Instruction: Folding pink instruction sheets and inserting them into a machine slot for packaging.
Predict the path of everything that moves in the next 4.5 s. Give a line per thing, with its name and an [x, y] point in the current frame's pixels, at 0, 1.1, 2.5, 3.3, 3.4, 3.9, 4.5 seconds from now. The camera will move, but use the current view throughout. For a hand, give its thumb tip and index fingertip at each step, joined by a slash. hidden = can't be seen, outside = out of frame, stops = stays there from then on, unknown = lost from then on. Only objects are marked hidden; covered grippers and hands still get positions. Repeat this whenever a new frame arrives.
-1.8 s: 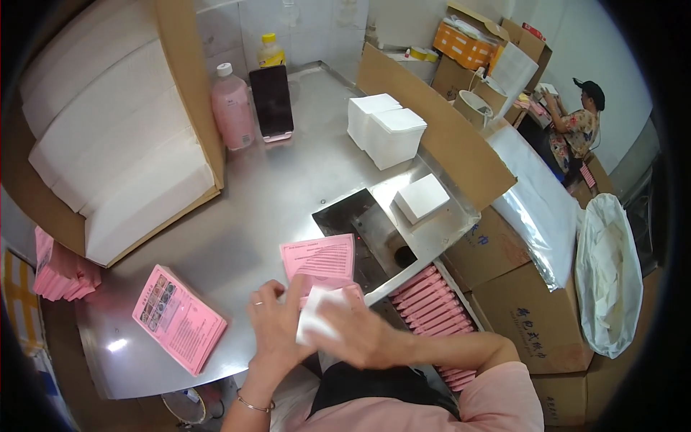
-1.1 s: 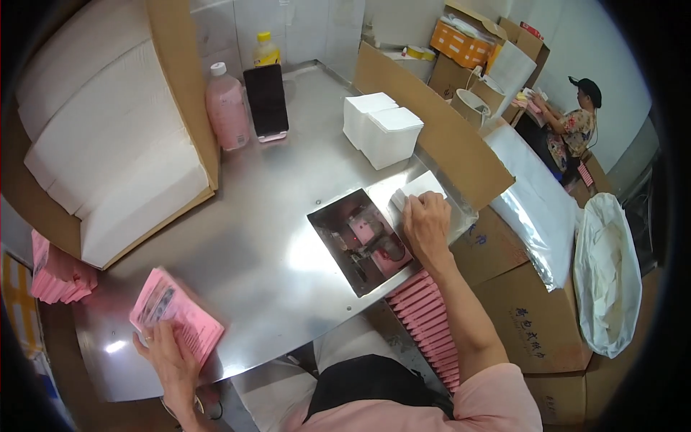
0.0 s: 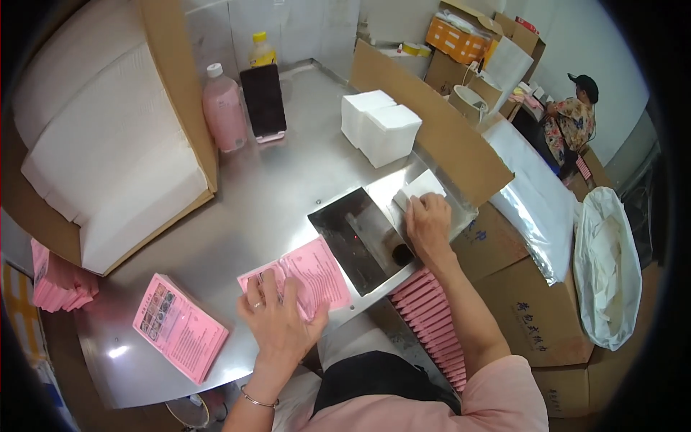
pink printed sleeve: [296, 283] [365, 241] hidden hidden hidden hidden hidden
pink printed sleeve: [179, 326] [179, 326] [297, 296] [298, 293] [298, 293] [327, 287] [366, 226]
stack of white tissues: [391, 135] [391, 135] [390, 141] [417, 179] stops
stack of white tissues: [362, 114] [362, 114] [361, 125] [393, 150] stops
left hand: [320, 304]/[293, 279] [208, 347]/[199, 331] [311, 320]/[294, 295] [325, 321]/[293, 300] [322, 316]/[294, 296] [324, 324]/[311, 276] [190, 353]/[176, 336]
right hand: [409, 208]/[413, 197] [389, 223]/[393, 215] [359, 101]/[371, 109] [412, 178]/[418, 179] [415, 178]/[417, 175] [323, 304]/[314, 292] [400, 185]/[404, 179]

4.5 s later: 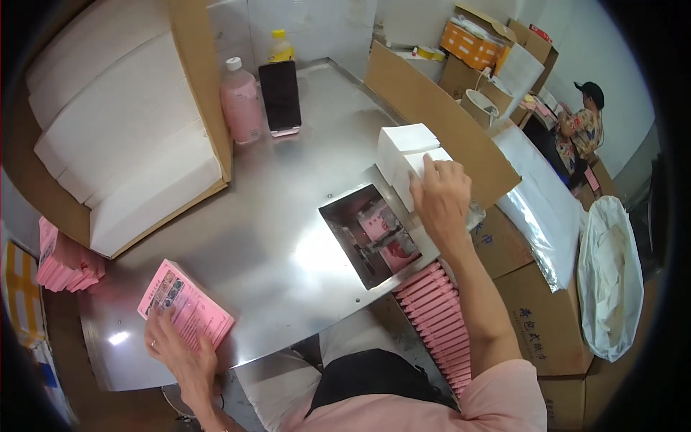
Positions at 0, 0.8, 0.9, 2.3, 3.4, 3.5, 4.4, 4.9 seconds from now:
pink printed sleeve: [185, 308] [324, 269] [313, 270] [368, 224] hidden hidden hidden hidden
pink printed sleeve: hidden [189, 312] [189, 312] [189, 312] [320, 272] [324, 259] [323, 275] [362, 242]
left hand: [194, 337]/[182, 319] [330, 298]/[312, 261] [324, 296]/[306, 260] [234, 341]/[232, 328] [327, 311]/[303, 268] [340, 298]/[311, 256] [318, 317]/[302, 274] [261, 333]/[265, 315]
right hand: [410, 184]/[414, 179] [324, 286]/[313, 272] [324, 292]/[311, 278] [373, 229]/[373, 218] [334, 287]/[322, 271] [316, 273]/[308, 259] [338, 336]/[321, 327] [375, 252]/[380, 252]

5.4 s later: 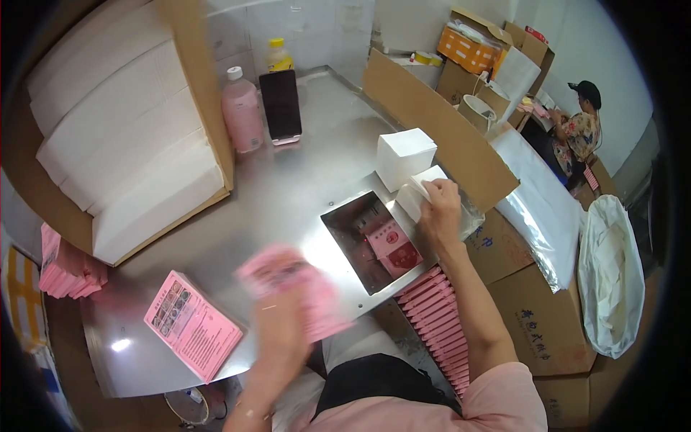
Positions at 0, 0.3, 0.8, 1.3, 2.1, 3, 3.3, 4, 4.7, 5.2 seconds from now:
pink printed sleeve: [295, 292] [323, 277] [315, 278] [330, 290] [378, 231] hidden hidden hidden hidden hidden
pink printed sleeve: [192, 325] [192, 325] [192, 325] [192, 325] [194, 325] [303, 290] [310, 283] [333, 288] [375, 228] [375, 228]
pink printed sleeve: hidden hidden hidden hidden hidden [192, 327] [192, 327] [192, 327] [191, 324] [313, 288]
folded white tissues: [428, 181] [319, 309] [310, 287] hidden hidden hidden hidden hidden hidden hidden
folded white tissues: hidden hidden [425, 186] [342, 266] hidden hidden hidden hidden hidden hidden
folded white tissues: hidden hidden hidden hidden [425, 191] [298, 279] hidden hidden hidden hidden
folded white tissues: hidden hidden hidden hidden hidden hidden [424, 194] [355, 248] hidden hidden
left hand: [302, 310]/[299, 290] [328, 331]/[308, 286] [327, 300]/[309, 277] [333, 325]/[319, 290] [184, 346]/[178, 330] [326, 314]/[307, 282] [331, 307]/[300, 287] [326, 318]/[312, 287] [200, 347]/[188, 334] [316, 304]/[313, 299]
right hand: [425, 199]/[424, 185] [329, 309]/[316, 292] [415, 203]/[421, 193] [358, 287]/[343, 273] [414, 205]/[418, 196] [374, 257]/[372, 236] [415, 207]/[418, 205] [371, 281]/[361, 263] [401, 222]/[407, 215] [415, 209]/[417, 203]

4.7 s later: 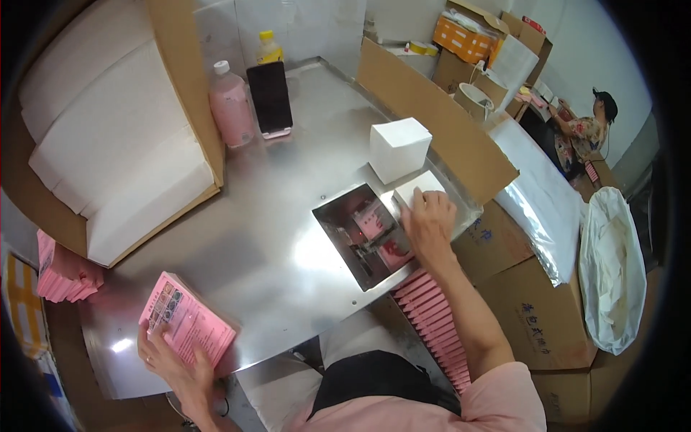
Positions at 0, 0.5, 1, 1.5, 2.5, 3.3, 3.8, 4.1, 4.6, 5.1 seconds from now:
pink printed sleeve: [187, 322] [309, 284] [326, 283] [295, 289] [315, 275] [306, 271] [351, 236] [379, 220] [379, 220] hidden
pink printed sleeve: hidden [188, 327] [188, 327] [188, 327] [188, 327] [188, 327] [188, 327] [183, 311] [174, 294] [316, 283]
stack of white tissues: [399, 149] [399, 149] [399, 149] [399, 149] [399, 149] [399, 149] [399, 149] [402, 157] [419, 186] [424, 188]
folded white tissues: [418, 188] [418, 187] [361, 221] [286, 277] hidden hidden hidden hidden hidden hidden
folded white tissues: hidden hidden hidden hidden [395, 138] [311, 300] hidden hidden hidden hidden
folded white tissues: hidden hidden hidden hidden hidden hidden hidden hidden [419, 172] [332, 271]
left hand: [196, 345]/[184, 332] [312, 300]/[308, 295] [326, 310]/[316, 288] [318, 310]/[296, 280] [323, 292]/[304, 277] [309, 311]/[296, 272] [260, 334]/[235, 308] [232, 321]/[208, 300] [200, 313]/[195, 313] [326, 315]/[313, 292]
right hand: [399, 215]/[405, 208] [413, 202]/[415, 195] [373, 247]/[364, 232] [368, 234]/[380, 222] [389, 146]/[394, 144] [338, 305]/[323, 293] [364, 244]/[366, 240] [392, 165]/[399, 136] [413, 184]/[415, 174] [355, 293]/[335, 274]

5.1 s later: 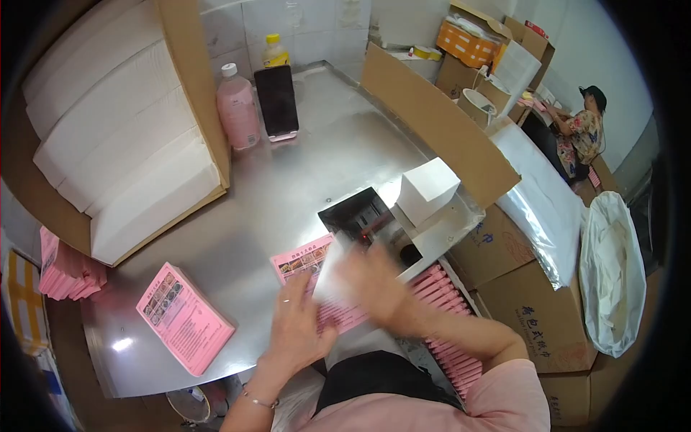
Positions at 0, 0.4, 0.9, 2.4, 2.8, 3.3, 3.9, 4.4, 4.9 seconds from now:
pink printed sleeve: [318, 285] [293, 277] [302, 275] [398, 254] hidden hidden hidden hidden hidden
pink printed sleeve: [184, 318] [184, 318] [184, 318] [301, 285] [306, 285] [328, 288] [314, 276] [334, 289] [366, 234]
folded white tissues: [335, 273] [301, 262] hidden hidden hidden hidden hidden hidden hidden
folded white tissues: hidden hidden hidden [428, 178] [429, 178] [381, 211] [307, 275] hidden hidden
folded white tissues: hidden hidden hidden hidden hidden hidden [428, 179] [371, 222] hidden
left hand: [328, 317]/[316, 293] [317, 304]/[288, 267] [324, 304]/[296, 280] [314, 297]/[307, 297] [322, 294]/[313, 297] [327, 309]/[320, 292] [328, 304]/[304, 274] [330, 315]/[316, 284] [293, 332]/[294, 308]
right hand: [358, 294]/[338, 276] [342, 279]/[334, 261] [426, 192]/[424, 184] [425, 189]/[427, 189] [429, 194]/[428, 188] [395, 233]/[387, 213] [415, 200]/[423, 181] [383, 253]/[373, 232] [368, 250]/[368, 244]

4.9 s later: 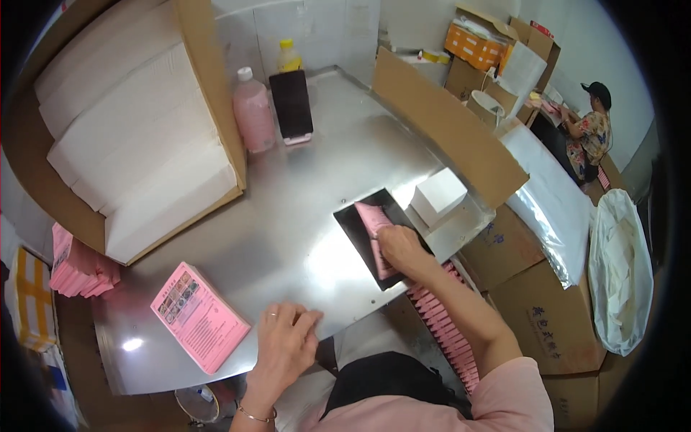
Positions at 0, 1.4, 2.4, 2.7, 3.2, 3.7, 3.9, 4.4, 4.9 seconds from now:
pink printed sleeve: [200, 316] [313, 277] [374, 237] [389, 224] [389, 224] hidden hidden hidden hidden
pink printed sleeve: hidden [199, 320] [199, 320] [197, 318] [316, 282] [331, 279] [337, 267] [329, 280] [335, 283]
folded white tissues: hidden hidden hidden [437, 190] [429, 189] [328, 313] hidden hidden hidden
folded white tissues: hidden hidden hidden hidden hidden hidden hidden [433, 190] [338, 295]
left hand: [305, 332]/[307, 308] [326, 296]/[304, 271] [309, 330]/[315, 300] [194, 343]/[184, 329] [317, 306]/[320, 294] [332, 321]/[318, 279] [343, 303]/[320, 263] [336, 304]/[312, 283] [338, 323]/[327, 278]
right hand: [379, 251]/[379, 246] [426, 205]/[432, 197] [376, 251]/[373, 244] [422, 213]/[426, 196] [426, 204]/[426, 194] [341, 308]/[329, 293] [325, 294]/[319, 281] [426, 206]/[427, 200] [340, 316]/[331, 300]

